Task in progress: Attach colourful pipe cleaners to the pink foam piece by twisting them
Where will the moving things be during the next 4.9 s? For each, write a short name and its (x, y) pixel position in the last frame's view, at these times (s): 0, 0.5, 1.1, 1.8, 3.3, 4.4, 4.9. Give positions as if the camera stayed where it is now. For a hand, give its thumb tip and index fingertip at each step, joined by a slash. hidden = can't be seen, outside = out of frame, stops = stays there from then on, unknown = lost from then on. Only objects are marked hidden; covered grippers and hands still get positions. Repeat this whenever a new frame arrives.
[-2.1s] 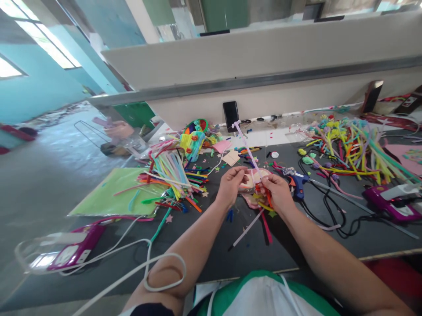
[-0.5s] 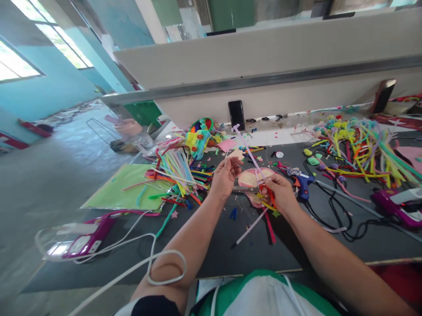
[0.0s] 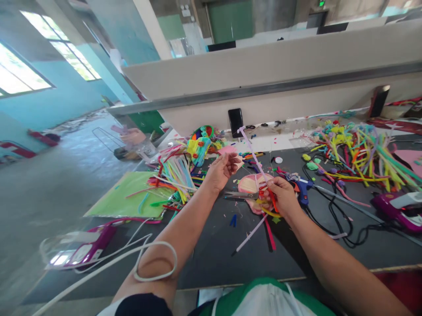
lilac pipe cleaner craft with orange handle: (256, 160) (262, 161) (293, 151) (273, 158) (270, 161) (278, 170) (288, 174)
left hand: (228, 153)/(236, 156) (231, 144)/(238, 146) (239, 149)/(242, 149) (256, 159)/(258, 158) (261, 165)/(261, 164) (250, 153)/(250, 156) (265, 162)/(264, 164)
right hand: (267, 183)/(270, 186) (269, 179)/(273, 183) (290, 170)/(294, 173) (275, 176)/(278, 179) (274, 177)/(275, 180) (295, 174)/(289, 175) (278, 175)/(278, 173)

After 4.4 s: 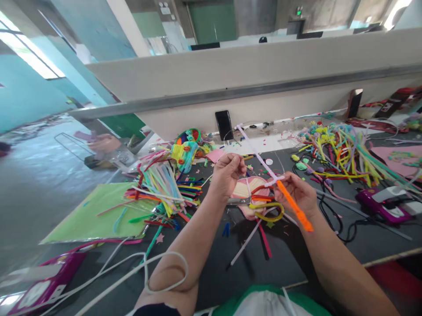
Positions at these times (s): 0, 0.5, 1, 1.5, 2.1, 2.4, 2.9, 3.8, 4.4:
lilac pipe cleaner craft with orange handle: (270, 174) (280, 178) (284, 173) (293, 167) stops
left hand: (240, 158)/(241, 161) (256, 166)/(256, 168) (268, 176)/(268, 175) (263, 172)/(263, 172) (264, 175)/(263, 174) (264, 175)/(263, 174) (263, 176)/(263, 175) (255, 171)/(257, 172) (247, 168)/(251, 163)
right hand: (288, 178)/(281, 179) (270, 179)/(270, 177) (278, 175)/(281, 171) (294, 173)/(295, 165) (299, 170)/(296, 166) stops

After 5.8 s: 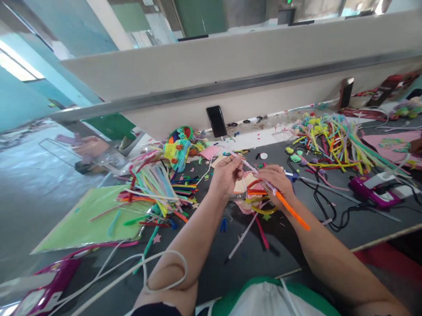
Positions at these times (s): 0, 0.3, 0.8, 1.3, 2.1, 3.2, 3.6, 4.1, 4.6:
lilac pipe cleaner craft with orange handle: (265, 182) (260, 178) (257, 167) (277, 164) (277, 163) (277, 164) (282, 161) (281, 162) (279, 164)
left hand: (244, 156)/(242, 163) (233, 152)/(234, 154) (231, 155)/(233, 154) (249, 166)/(251, 160) (259, 176)/(258, 172) (258, 178)/(259, 175) (243, 164)/(246, 162) (237, 161)/(242, 154) (233, 159)/(236, 158)
right hand: (261, 184)/(254, 179) (260, 178)/(264, 161) (272, 176)/(262, 165) (282, 164)/(276, 157) (282, 165)/(277, 158) (281, 165)/(274, 160) (286, 162)/(280, 158) (285, 164)/(278, 158) (282, 164)/(276, 158)

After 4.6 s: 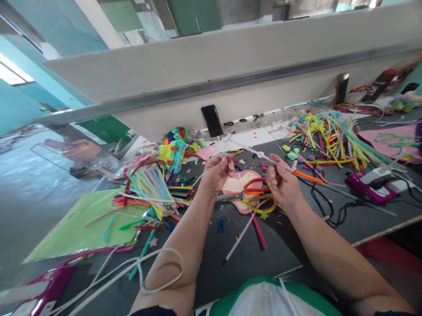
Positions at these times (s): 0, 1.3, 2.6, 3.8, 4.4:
lilac pipe cleaner craft with orange handle: (274, 162) (220, 157) (247, 153) (262, 153) (260, 155)
left hand: (227, 159)/(231, 157) (221, 148)/(218, 156) (254, 165)/(256, 166) (261, 172)/(262, 174) (258, 171)/(260, 174)
right hand: (278, 163)/(271, 157) (244, 189)/(242, 175) (247, 180)/(246, 185) (283, 157)/(279, 160) (281, 158)/(278, 163)

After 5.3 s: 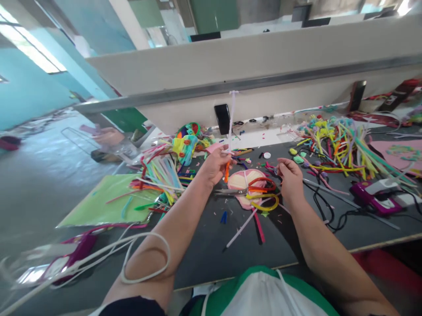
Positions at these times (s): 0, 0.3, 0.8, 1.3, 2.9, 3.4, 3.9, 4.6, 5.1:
lilac pipe cleaner craft with orange handle: (230, 138) (200, 153) (186, 160) (187, 159) (219, 167) (217, 169) (199, 157) (216, 144) (227, 146)
scissors with red and yellow handles: (249, 192) (249, 192) (243, 193) (224, 179) (208, 178) stops
left hand: (234, 157)/(230, 147) (208, 172)/(206, 164) (195, 180)/(195, 172) (193, 179)/(193, 171) (209, 181)/(216, 180) (208, 181)/(216, 180) (196, 178)/(203, 175) (219, 160)/(218, 156) (231, 159)/(226, 153)
right hand: (280, 164)/(278, 161) (258, 182)/(254, 176) (258, 190)/(250, 184) (230, 172)/(225, 169) unknown

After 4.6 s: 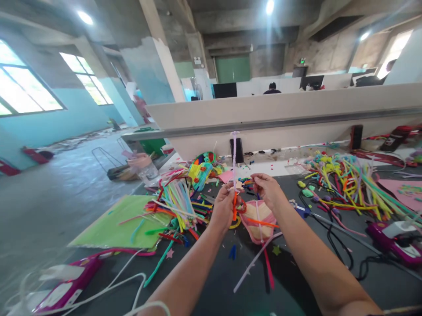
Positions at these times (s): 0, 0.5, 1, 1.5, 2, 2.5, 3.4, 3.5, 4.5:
lilac pipe cleaner craft with orange handle: (235, 176) (243, 177) (244, 178) (247, 179) (256, 181) (259, 181) (257, 180) (256, 180) (249, 179)
left hand: (236, 189)/(235, 186) (247, 190)/(241, 183) (248, 191)/(242, 183) (251, 192)/(247, 184) (259, 197)/(255, 189) (262, 199)/(257, 190) (258, 196)/(253, 189) (257, 196)/(252, 188) (252, 193)/(246, 185)
right hand: (254, 178)/(253, 177) (261, 173)/(260, 172) (259, 173)/(259, 171) (262, 172)/(261, 169) (276, 176)/(273, 171) (277, 175)/(274, 170) (279, 168)/(271, 168) (277, 169)/(269, 171) (269, 172)/(263, 177)

